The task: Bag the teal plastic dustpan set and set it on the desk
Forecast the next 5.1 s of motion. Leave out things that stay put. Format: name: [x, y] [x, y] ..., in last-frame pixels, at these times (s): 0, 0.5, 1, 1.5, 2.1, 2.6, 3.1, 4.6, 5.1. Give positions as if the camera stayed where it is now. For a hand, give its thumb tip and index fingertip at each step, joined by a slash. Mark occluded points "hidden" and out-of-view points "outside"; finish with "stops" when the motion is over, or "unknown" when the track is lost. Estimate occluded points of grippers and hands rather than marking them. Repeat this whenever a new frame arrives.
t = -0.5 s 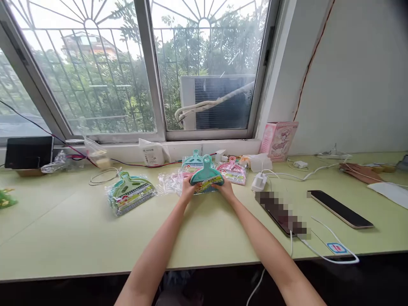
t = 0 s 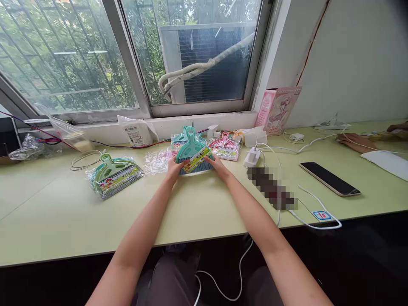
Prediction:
teal dustpan and brush set: [194, 155] [196, 156] [195, 155] [193, 151] [195, 151] [195, 150] [197, 152] [203, 161] [203, 159]
clear plastic bag: [157, 162] [157, 162] [157, 162] [157, 162] [157, 162] [157, 162] [157, 162] [167, 162] [167, 160]
left hand: [191, 161]/[186, 156] [190, 160]/[187, 155] [190, 163]/[187, 155] [190, 158]/[184, 153] [193, 158]/[186, 149] [193, 158]/[185, 149] [183, 152]/[176, 144] [180, 165]/[181, 161] [178, 164]/[182, 164]

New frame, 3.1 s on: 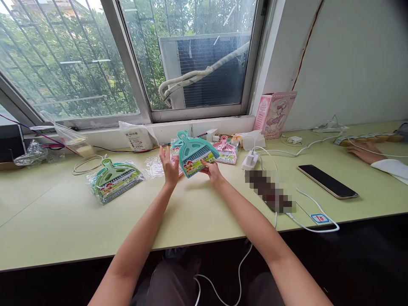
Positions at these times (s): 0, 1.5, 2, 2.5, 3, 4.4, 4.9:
teal dustpan and brush set: [196, 156] [200, 163] [200, 161] [191, 171] [195, 166] [195, 160] [188, 163]
clear plastic bag: [156, 166] [166, 166] [167, 164] [156, 155] [167, 151] [172, 154] [180, 154]
left hand: [182, 157]/[175, 149] [179, 169]/[181, 165] [178, 168]/[182, 168] [164, 160]/[167, 158] [173, 161]/[178, 158] [158, 159]/[175, 152] [179, 159]/[192, 160]
right hand: [201, 160]/[203, 158] [204, 166]/[206, 165] [205, 164]/[206, 163] [198, 171]/[199, 170] [200, 168]/[201, 167] [200, 165]/[200, 163] [195, 167]/[195, 166]

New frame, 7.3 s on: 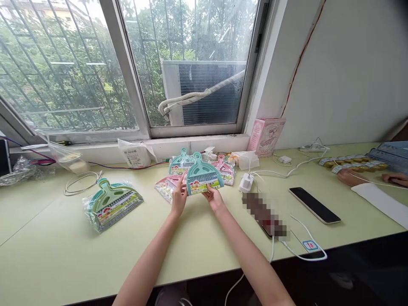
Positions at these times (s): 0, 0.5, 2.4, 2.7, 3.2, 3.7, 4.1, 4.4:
teal dustpan and brush set: [203, 176] [193, 182] [203, 191] [204, 192] stops
clear plastic bag: [194, 170] [191, 164] [164, 166] [175, 166] [195, 169] [197, 169] [195, 172] [186, 172]
left hand: [188, 187]/[185, 176] [186, 185]/[184, 187] [169, 179]/[171, 178] [185, 185]/[181, 180] [193, 190]/[191, 181] [192, 190]/[189, 179] [186, 183]/[189, 184] [174, 182]/[182, 181]
right hand: [207, 185]/[208, 182] [198, 188]/[199, 186] [212, 188]/[217, 180] [215, 184]/[223, 175] [211, 189]/[205, 181] [218, 186]/[214, 175] [212, 183]/[208, 180] [210, 184]/[206, 181]

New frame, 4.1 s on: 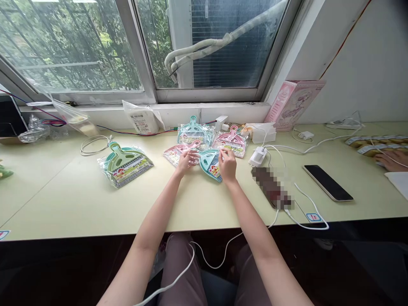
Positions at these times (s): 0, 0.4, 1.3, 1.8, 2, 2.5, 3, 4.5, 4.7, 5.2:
teal dustpan and brush set: [212, 163] [212, 163] [211, 162] [211, 161] [209, 160] [210, 160] [210, 161] [212, 146] stops
clear plastic bag: [204, 140] [194, 140] [176, 141] [181, 148] [180, 150] [179, 148] hidden [178, 152] stops
left hand: [194, 150]/[197, 152] [182, 149]/[189, 149] [182, 148]/[190, 151] [194, 152]/[191, 149] [195, 153]/[192, 150] [194, 155]/[192, 155] unknown
right hand: [222, 153]/[217, 149] [219, 154]/[215, 151] [221, 160]/[230, 151] [223, 155]/[229, 149] [228, 154]/[227, 154] [221, 156]/[227, 150] [215, 157]/[217, 154] unknown

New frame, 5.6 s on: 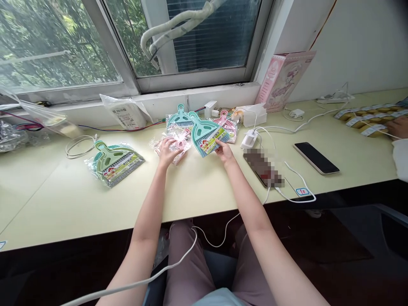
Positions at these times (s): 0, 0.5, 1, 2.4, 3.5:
teal dustpan and brush set: [208, 136] [203, 148] [196, 153] [188, 150] [192, 141]
clear plastic bag: [169, 143] [164, 142] [166, 141] [179, 144] hidden
left hand: [181, 149]/[176, 141] [170, 146]/[172, 142] [164, 143]/[166, 140] [172, 139]/[187, 136] unknown
right hand: [214, 139]/[215, 136] [210, 146]/[210, 142] [204, 150]/[204, 147] [198, 149]/[198, 147] [201, 144]/[201, 143]

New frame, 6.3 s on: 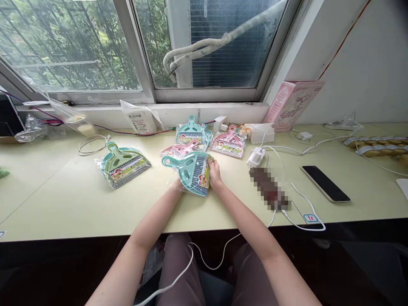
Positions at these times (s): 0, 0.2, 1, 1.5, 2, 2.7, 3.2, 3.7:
teal dustpan and brush set: [193, 172] [211, 157] [217, 153] [217, 154] [212, 150] [217, 145] [183, 170] [199, 153]
clear plastic bag: [188, 173] [209, 157] [216, 155] [217, 156] [212, 153] [217, 147] [185, 172] [200, 156]
right hand: [208, 158]/[209, 159] [226, 157]/[226, 158] [231, 159]/[229, 159] [231, 159]/[228, 157] [218, 158]/[221, 155] [223, 155]/[229, 148] [198, 171]/[197, 161] [209, 159]/[213, 152]

